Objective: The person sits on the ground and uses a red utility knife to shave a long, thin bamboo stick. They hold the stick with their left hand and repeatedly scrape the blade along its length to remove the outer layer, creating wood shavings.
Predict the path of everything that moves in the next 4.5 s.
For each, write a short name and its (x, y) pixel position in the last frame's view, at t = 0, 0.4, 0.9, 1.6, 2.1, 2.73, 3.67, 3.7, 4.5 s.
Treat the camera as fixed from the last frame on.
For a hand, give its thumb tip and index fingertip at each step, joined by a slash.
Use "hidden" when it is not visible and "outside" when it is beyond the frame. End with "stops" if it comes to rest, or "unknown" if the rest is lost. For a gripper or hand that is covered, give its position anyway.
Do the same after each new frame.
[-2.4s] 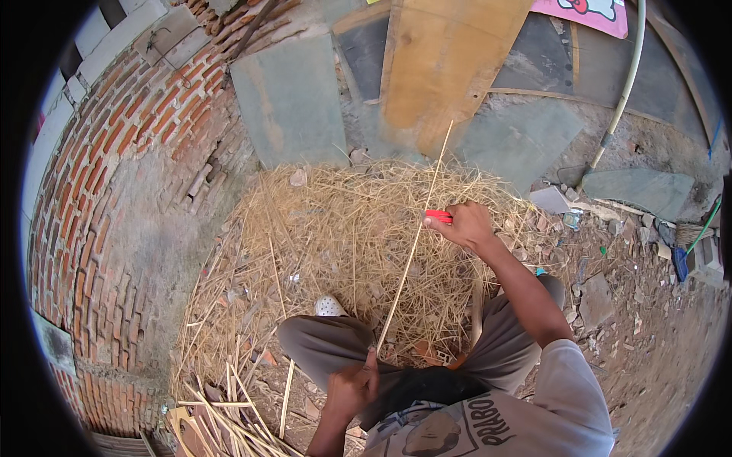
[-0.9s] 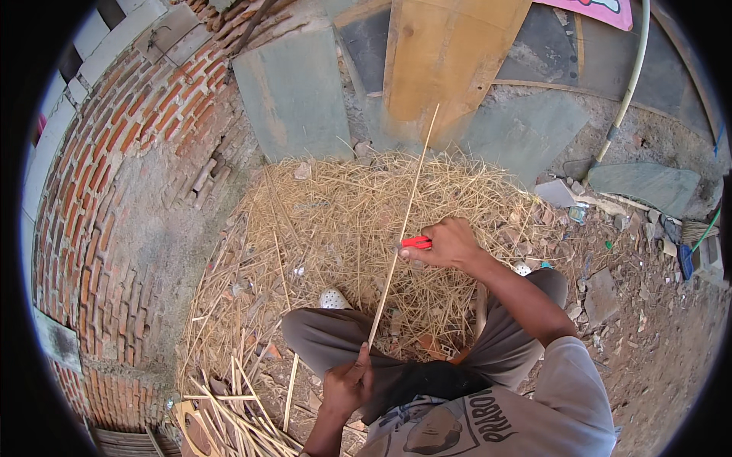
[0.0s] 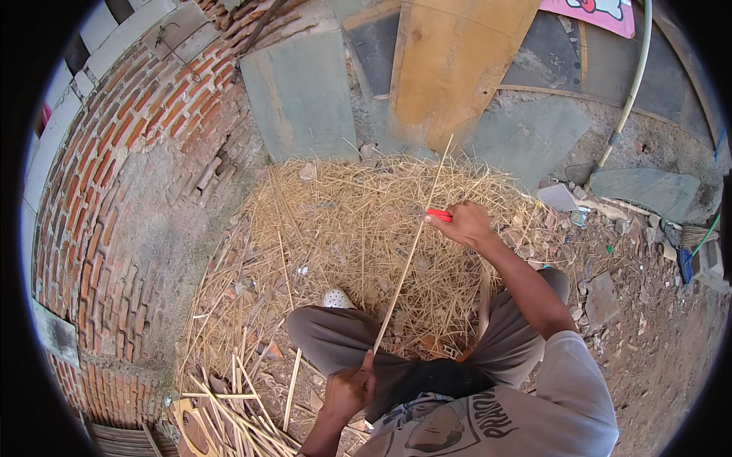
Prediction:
long thin bamboo strip: (415, 244) (409, 243) (424, 264) (399, 267) (410, 238) (418, 253) (400, 284) stops
red utility knife: (440, 215) (425, 240) (468, 189) (483, 170) (431, 237) (439, 229) (424, 249) (422, 259) (428, 253)
left hand: (368, 377)/(371, 357) (364, 375)/(365, 354) (364, 389)/(370, 375) (370, 398)/(368, 382) (393, 336)/(395, 323) (396, 341)/(407, 338) (374, 374)/(382, 383) (373, 373)/(381, 386) (378, 382)/(385, 375)
right hand: (424, 222)/(455, 229) (412, 250)/(442, 250) (454, 190)/(478, 204) (475, 166)/(489, 191) (423, 248)/(439, 233) (424, 246)/(446, 236) (417, 253)/(439, 248) (415, 261)/(438, 252) (416, 261)/(434, 251)

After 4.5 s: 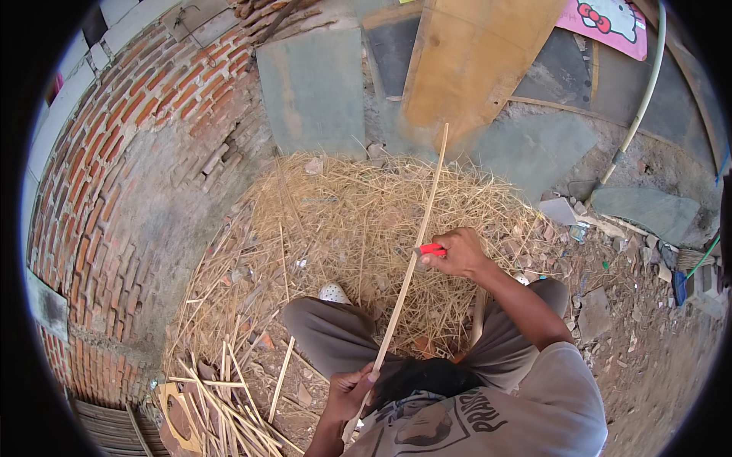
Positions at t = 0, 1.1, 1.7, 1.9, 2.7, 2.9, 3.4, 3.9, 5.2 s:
long thin bamboo strip: (407, 280) (408, 278) (409, 279) (414, 275) (421, 279) (426, 288) (418, 285) (432, 288) (441, 268)
red utility knife: (432, 249) (435, 244) (437, 245) (452, 220) (471, 199) (475, 196) (461, 220) (492, 177) (481, 195)
left hand: (374, 373)/(381, 367) (373, 371)/(383, 369) (374, 395)/(375, 386) (373, 395)/(374, 384) (373, 407)/(375, 394) (367, 420)/(370, 401) (363, 420)/(362, 398) (352, 428)/(354, 409) (412, 318)/(417, 333)
right hand: (421, 256)/(438, 248) (422, 254)/(445, 247) (424, 249)/(446, 246) (435, 228)/(455, 233) (457, 199)/(471, 213) (461, 198)/(474, 210) (449, 217)/(462, 220) (485, 170)/(497, 191) (465, 188)/(463, 201)

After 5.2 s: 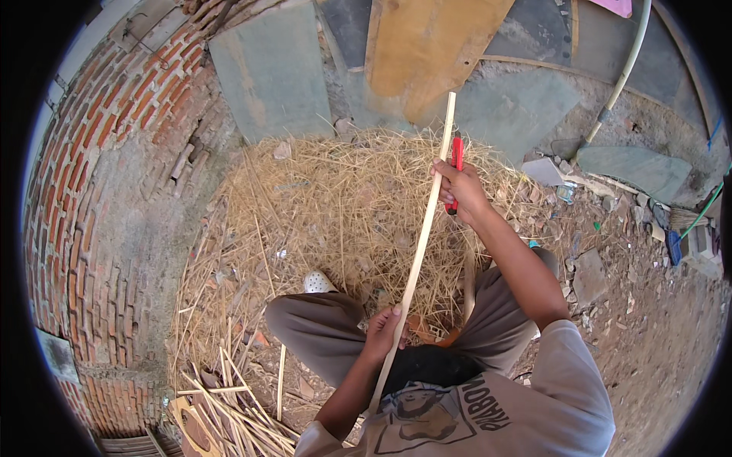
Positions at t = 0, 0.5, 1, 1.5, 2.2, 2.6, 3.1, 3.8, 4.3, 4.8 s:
long thin bamboo strip: (420, 251) (386, 250) (377, 274) (381, 277) (389, 278) (381, 283) (387, 273) (391, 272) (380, 280) (384, 283)
red utility knife: (456, 166) (412, 219) (403, 255) (401, 242) (412, 216) (403, 257) (414, 213) (419, 204) (404, 239) (410, 225)
left hand: (396, 307)/(404, 322) (372, 300)/(382, 299) (368, 318)/(380, 300) (374, 326)/(380, 306) (383, 330)/(386, 311) (375, 323)/(380, 305) (383, 320)/(384, 298) (388, 329)/(387, 307) (377, 329)/(374, 306) (383, 340)/(381, 317)
right hand: (437, 160)/(437, 174) (400, 234)/(426, 221) (391, 276)/(422, 253) (387, 261)/(417, 241) (398, 230)/(428, 221) (392, 276)/(421, 255) (399, 227)/(432, 220) (405, 215)/(435, 206) (393, 259)/(423, 238) (397, 228)/(426, 221)

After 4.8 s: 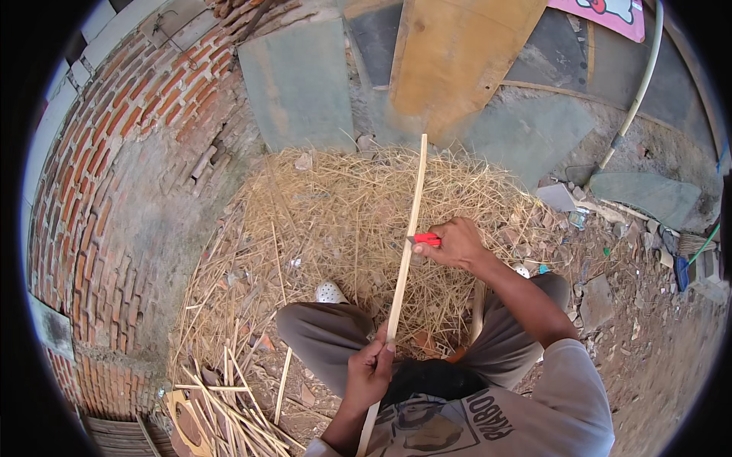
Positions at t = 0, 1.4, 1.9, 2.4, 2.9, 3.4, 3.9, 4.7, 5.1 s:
long thin bamboo strip: (399, 292) (428, 303) (385, 291) (396, 297) (399, 296) (419, 308) (422, 316) (387, 297) (395, 302)
red utility knife: (427, 240) hidden (413, 273) (420, 256) (427, 236) (461, 184) (498, 164) (410, 265) (428, 224)
left hand: (393, 347)/(394, 325) (399, 388)/(403, 371) (376, 349)/(373, 327) (382, 355)/(386, 335) (386, 353)/(397, 336) (394, 378)/(400, 358) (394, 399)/(396, 377) (375, 357)/(375, 337) (382, 364)/(383, 345)
right hand: (415, 242)/(442, 237) (499, 139)/(510, 171) (403, 293)/(427, 267) (407, 273)/(433, 257) (412, 256)/(444, 241) (446, 189)/(468, 193) (483, 153)/(500, 179) (397, 280)/(425, 262) (410, 242)/(438, 237)

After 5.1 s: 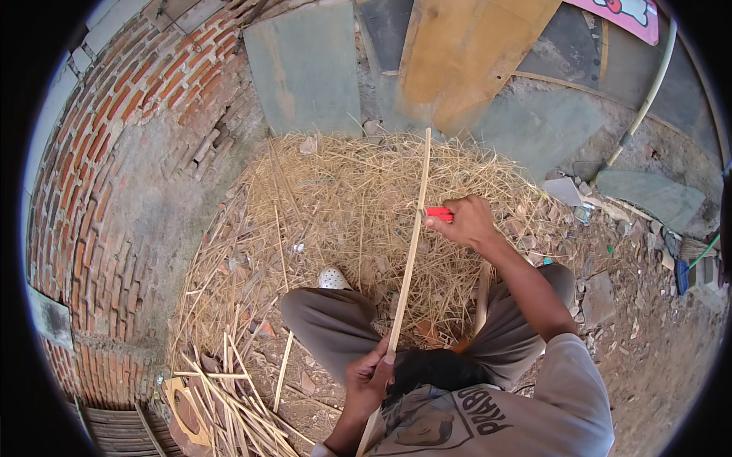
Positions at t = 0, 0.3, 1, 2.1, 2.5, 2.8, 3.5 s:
long thin bamboo strip: (404, 292) (404, 294) (408, 295) (420, 290) (459, 310) (390, 294) (403, 294)
red utility knife: (439, 214) (436, 228) (477, 177) (460, 196) (461, 201) (462, 205) (435, 236)
left hand: (390, 356)/(391, 336) (391, 360)/(390, 338) (393, 373)/(392, 353) (398, 369)/(401, 348) (412, 401)/(417, 375) (382, 369)/(378, 346) (387, 367)/(391, 354)
right hand: (421, 231)/(448, 227) (421, 241)/(449, 230) (461, 175)/(480, 199) (444, 204)/(470, 204) (503, 138)/(511, 166) (445, 214)/(465, 214) (420, 256)/(451, 239)

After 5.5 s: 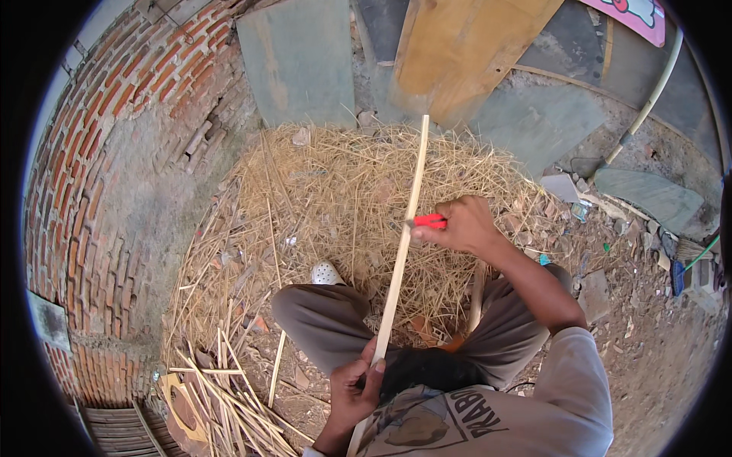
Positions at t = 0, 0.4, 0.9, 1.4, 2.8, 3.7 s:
long thin bamboo strip: (395, 286) (395, 291) (419, 300) (403, 292) (395, 293) (425, 300)
red utility knife: (429, 221) (429, 215) (474, 158) (480, 161) (423, 246) (477, 157)
left hand: (378, 363)/(383, 365) (381, 369)/(382, 355) (391, 386)/(394, 367) (380, 380)/(382, 386) (377, 370)/(380, 355) (392, 387)/(396, 368)
right hand: (416, 236)/(450, 226) (415, 234)/(448, 221) (459, 162)/(482, 171) (464, 160)/(485, 180) (411, 259)/(439, 245) (460, 159)/(481, 169)

